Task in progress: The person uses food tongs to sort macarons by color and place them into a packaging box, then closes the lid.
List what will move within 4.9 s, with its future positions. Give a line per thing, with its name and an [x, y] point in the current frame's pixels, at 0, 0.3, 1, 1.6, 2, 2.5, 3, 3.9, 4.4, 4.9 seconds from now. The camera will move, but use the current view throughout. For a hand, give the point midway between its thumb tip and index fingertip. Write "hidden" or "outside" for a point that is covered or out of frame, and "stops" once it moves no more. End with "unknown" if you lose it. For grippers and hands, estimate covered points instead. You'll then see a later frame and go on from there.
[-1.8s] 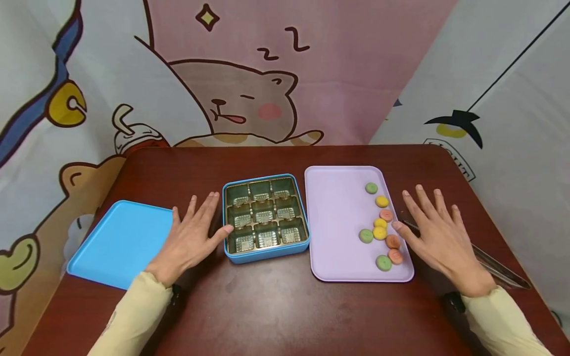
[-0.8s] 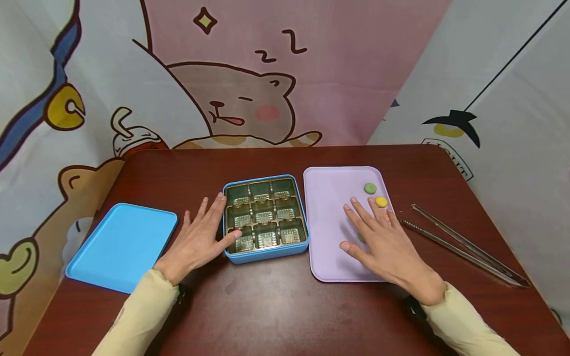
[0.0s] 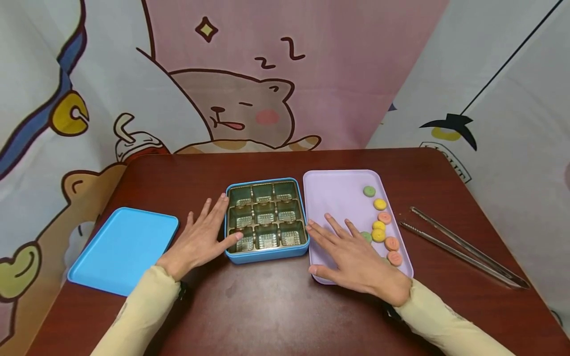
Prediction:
metal food tongs: [465, 251] [465, 251] [465, 251] [465, 251] [462, 246] [459, 247] [457, 235] [423, 207] [419, 203] [417, 203]
right hand: [314, 249] [314, 252] [387, 224] [444, 228] [463, 240] [464, 250] [458, 237] [430, 213] stops

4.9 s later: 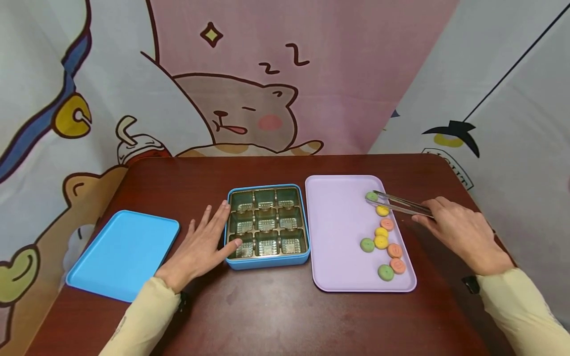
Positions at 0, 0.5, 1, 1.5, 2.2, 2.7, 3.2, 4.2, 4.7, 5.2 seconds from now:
metal food tongs: [424, 211] [423, 211] [414, 217] [398, 221] [362, 231] [336, 237] [319, 239] [290, 236] [289, 235] [324, 235]
green macaron: [371, 197] [370, 196] [357, 198] [337, 202] [297, 218] [271, 231] [257, 241] [240, 248] [247, 246] [247, 250]
right hand: [429, 218] [427, 218] [418, 222] [400, 225] [364, 233] [333, 238] [320, 243] [297, 241] [295, 239] [325, 237]

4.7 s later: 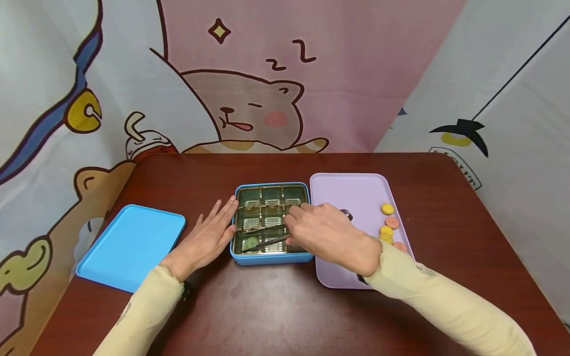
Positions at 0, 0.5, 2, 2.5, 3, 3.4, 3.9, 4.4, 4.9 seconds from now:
metal food tongs: [294, 230] [328, 231] [442, 241] [437, 240] [424, 232] [429, 233] [420, 230] stops
green macaron: [371, 243] [371, 243] [371, 243] [372, 241] [367, 231] [367, 230] [361, 226] [356, 222] [356, 221]
right hand: [299, 236] [329, 234] [445, 247] [441, 245] [426, 237] [433, 239] [424, 236] stops

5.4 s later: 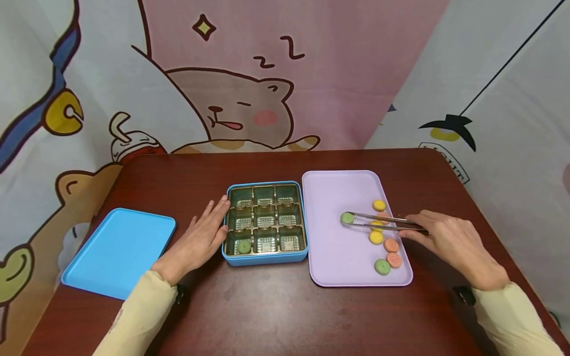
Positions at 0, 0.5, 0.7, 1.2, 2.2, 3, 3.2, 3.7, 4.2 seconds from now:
metal food tongs: [409, 224] [397, 224] [389, 223] [367, 221] [325, 218] [298, 207] [295, 205] [288, 204] [282, 202]
green macaron: [347, 218] [333, 215] [323, 215] [298, 217] [261, 223] [243, 215] [241, 215] stops
right hand: [411, 232] [398, 230] [391, 228] [366, 225] [325, 222] [302, 211] [300, 212] [295, 211] [289, 211]

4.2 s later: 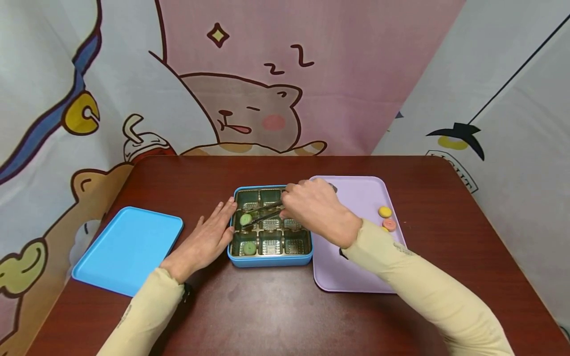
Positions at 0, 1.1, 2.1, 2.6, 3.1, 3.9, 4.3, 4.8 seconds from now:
metal food tongs: [289, 205] [308, 204] [384, 220] [410, 235] [440, 250] [458, 274] [454, 275] [449, 269]
right hand: [294, 213] [313, 209] [394, 228] [421, 244] [448, 261] [467, 280] [463, 281] [460, 274]

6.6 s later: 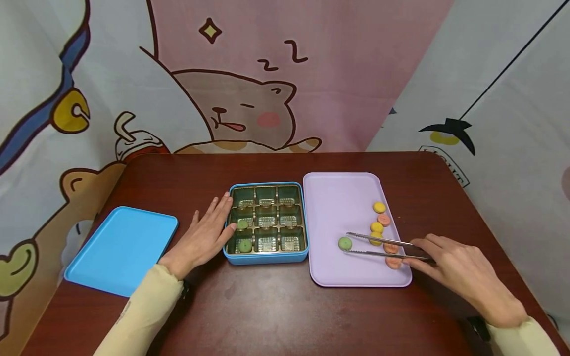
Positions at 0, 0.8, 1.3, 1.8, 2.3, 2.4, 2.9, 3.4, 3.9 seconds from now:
metal food tongs: [410, 250] [409, 250] [402, 239] [383, 225] [361, 212] [357, 210] [335, 198] [314, 188] [300, 186]
green macaron: [345, 243] [346, 242] [337, 230] [316, 218] [293, 210] [289, 209] [270, 201] [255, 195] [246, 197]
right hand: [418, 257] [415, 257] [406, 246] [386, 229] [361, 217] [358, 214] [336, 203] [315, 193] [303, 193]

